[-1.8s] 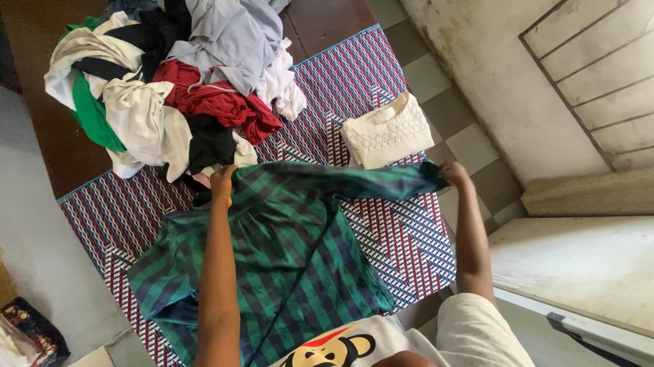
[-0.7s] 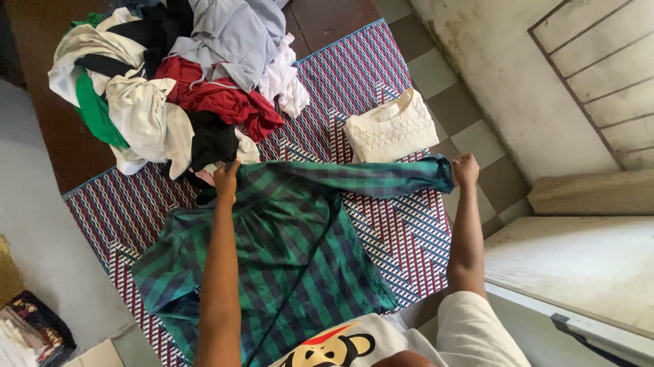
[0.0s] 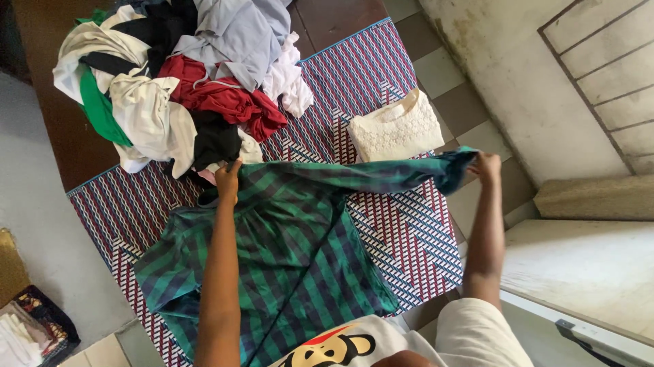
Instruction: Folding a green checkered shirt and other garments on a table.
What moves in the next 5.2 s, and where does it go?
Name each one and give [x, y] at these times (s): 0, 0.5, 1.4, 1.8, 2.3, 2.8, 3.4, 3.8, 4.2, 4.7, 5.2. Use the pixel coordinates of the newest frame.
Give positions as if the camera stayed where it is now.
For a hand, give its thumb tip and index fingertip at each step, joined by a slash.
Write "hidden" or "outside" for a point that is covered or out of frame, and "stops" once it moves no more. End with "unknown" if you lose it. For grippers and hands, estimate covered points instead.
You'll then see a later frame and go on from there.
green checkered shirt: [283, 250] [282, 250] [281, 239] [279, 236] [280, 235] [279, 235] [272, 254] [272, 255] [271, 264] [271, 260] [267, 271]
left hand: [240, 158]/[237, 172] [233, 156]/[236, 159] [237, 152]/[237, 154] [234, 145]/[233, 150] [235, 147]/[233, 147] [235, 155]/[226, 158] [232, 326]/[206, 327] [235, 353]/outside [238, 356]/[227, 357] [244, 364]/[241, 366] [209, 346]/[194, 351]
right hand: [477, 148]/[471, 154] [507, 126]/[501, 128] [497, 118]/[495, 113] [492, 104]/[490, 96] [447, 135]/[447, 133] [442, 152]/[462, 149] [377, 298]/[380, 279] [381, 303]/[380, 297] [387, 307]/[384, 302] [388, 295]/[387, 290] [307, 329]/[301, 325]

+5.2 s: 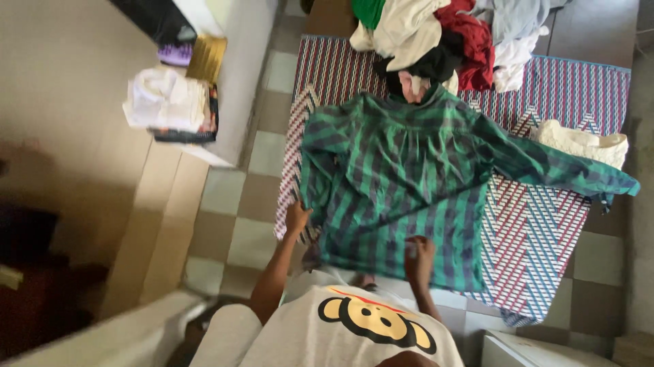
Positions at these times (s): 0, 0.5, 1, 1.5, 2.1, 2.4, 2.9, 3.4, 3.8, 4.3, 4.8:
green checkered shirt: [411, 183] [397, 174] [397, 181] [405, 181] [405, 188] [403, 183] [403, 181] [409, 185] [399, 172] [403, 182] [391, 182]
left hand: [314, 206]/[301, 201] [196, 117]/[189, 112] [254, 123]/[244, 113] [288, 142]/[284, 128] [284, 129]/[283, 130] [287, 139]/[287, 140] [257, 173]/[257, 166] [227, 129]/[226, 131] [244, 140]/[232, 126] [346, 109]/[346, 101] [353, 90]/[351, 87]
right hand: [409, 247]/[408, 239] [346, 229]/[347, 225] [351, 234]/[352, 235] [357, 175]/[358, 171] [348, 129]/[348, 127] [353, 111]/[355, 104] [363, 106]/[362, 101] [360, 104]/[362, 101] [348, 109]/[359, 94] [437, 117]/[443, 110] [464, 114]/[471, 110]

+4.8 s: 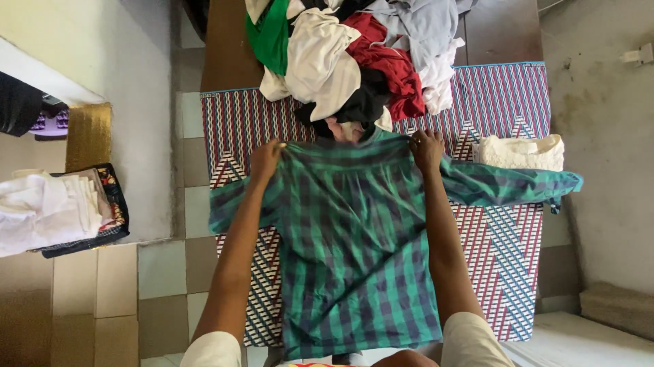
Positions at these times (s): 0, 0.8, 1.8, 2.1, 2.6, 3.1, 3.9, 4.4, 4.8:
left hand: [283, 146]/[280, 142] [319, 291]/[301, 269] [277, 342]/[272, 335] [280, 321]/[287, 328] [279, 297]/[306, 279] [309, 308]/[333, 288] [323, 345]/[316, 342] [304, 297]/[302, 285] [306, 311]/[294, 295]
right hand: [406, 143]/[411, 137] [383, 278]/[391, 255] [445, 321]/[449, 317] [425, 312]/[420, 312] [433, 298]/[432, 304] [373, 320]/[375, 302] [395, 340]/[396, 334] [414, 290]/[422, 280] [451, 309]/[452, 302]

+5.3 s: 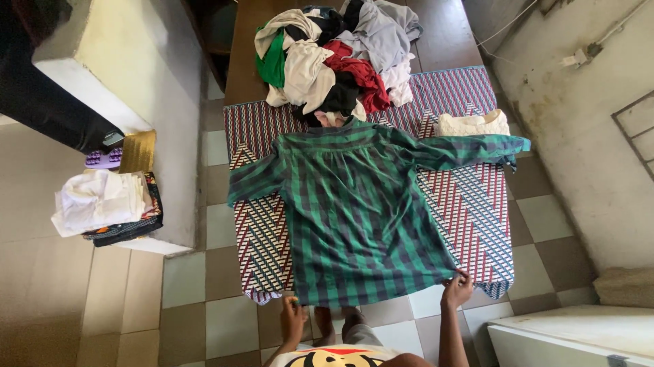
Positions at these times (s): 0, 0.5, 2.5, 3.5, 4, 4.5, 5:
green checkered shirt: [356, 209] [357, 213] [346, 205] [387, 181] [390, 172] [382, 179] [374, 182]
left hand: [301, 299]/[298, 297] [308, 294]/[318, 311] unknown
right hand: [457, 271]/[457, 268] [455, 269]/[465, 264] [497, 176]/[499, 165] [514, 210]/[516, 190] [507, 200]/[502, 191] [475, 206]/[473, 205] [477, 206]/[475, 207]

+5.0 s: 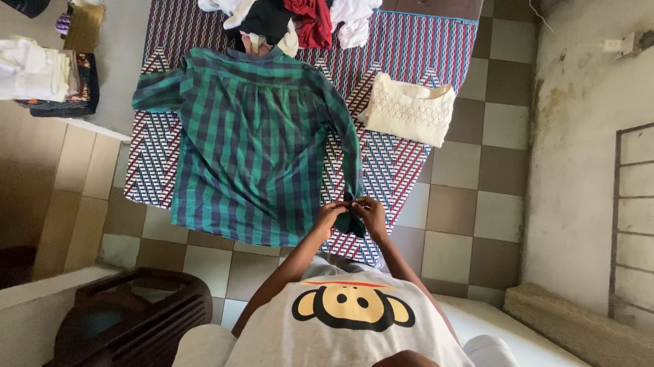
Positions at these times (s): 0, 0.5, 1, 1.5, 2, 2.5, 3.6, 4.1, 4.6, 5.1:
left hand: [345, 208]/[349, 205] [348, 207]/[349, 208] [349, 203]/[350, 204] [349, 202]/[351, 202] [350, 202]/[351, 201] [349, 201]/[350, 202] [349, 199]/[347, 199] [354, 202]/[356, 200] [347, 208]/[344, 198] [334, 198]/[329, 196]
right hand: [354, 203]/[354, 203] [355, 203]/[357, 201] [355, 203]/[356, 200] [355, 203]/[355, 201] [353, 203]/[354, 201] [352, 205]/[355, 200] [354, 203]/[356, 202] [358, 200]/[361, 196] [354, 217]/[368, 205] [375, 213]/[377, 205]

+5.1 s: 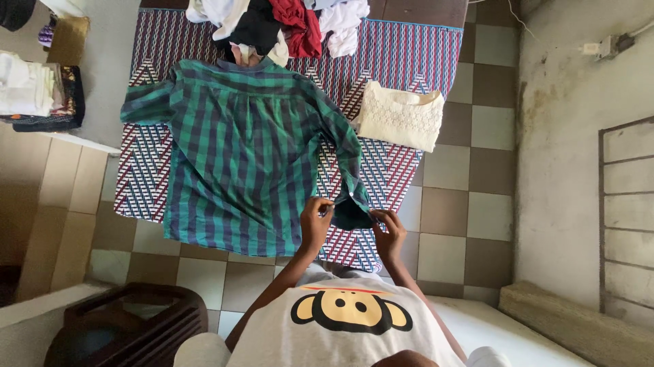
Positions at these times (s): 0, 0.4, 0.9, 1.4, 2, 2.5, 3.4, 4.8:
left hand: [332, 206]/[328, 205] [341, 222]/[355, 209] [342, 221]/[350, 216] [345, 213]/[343, 207] [354, 214]/[354, 205] [350, 215]/[353, 206] [343, 212]/[338, 218] [342, 205]/[342, 205]
right hand: [374, 219]/[375, 212] [361, 214]/[365, 210] [362, 208]/[365, 205] [357, 211]/[355, 207] [358, 214]/[360, 205] [363, 215]/[362, 205] [348, 210]/[351, 204] [349, 205]/[350, 201]

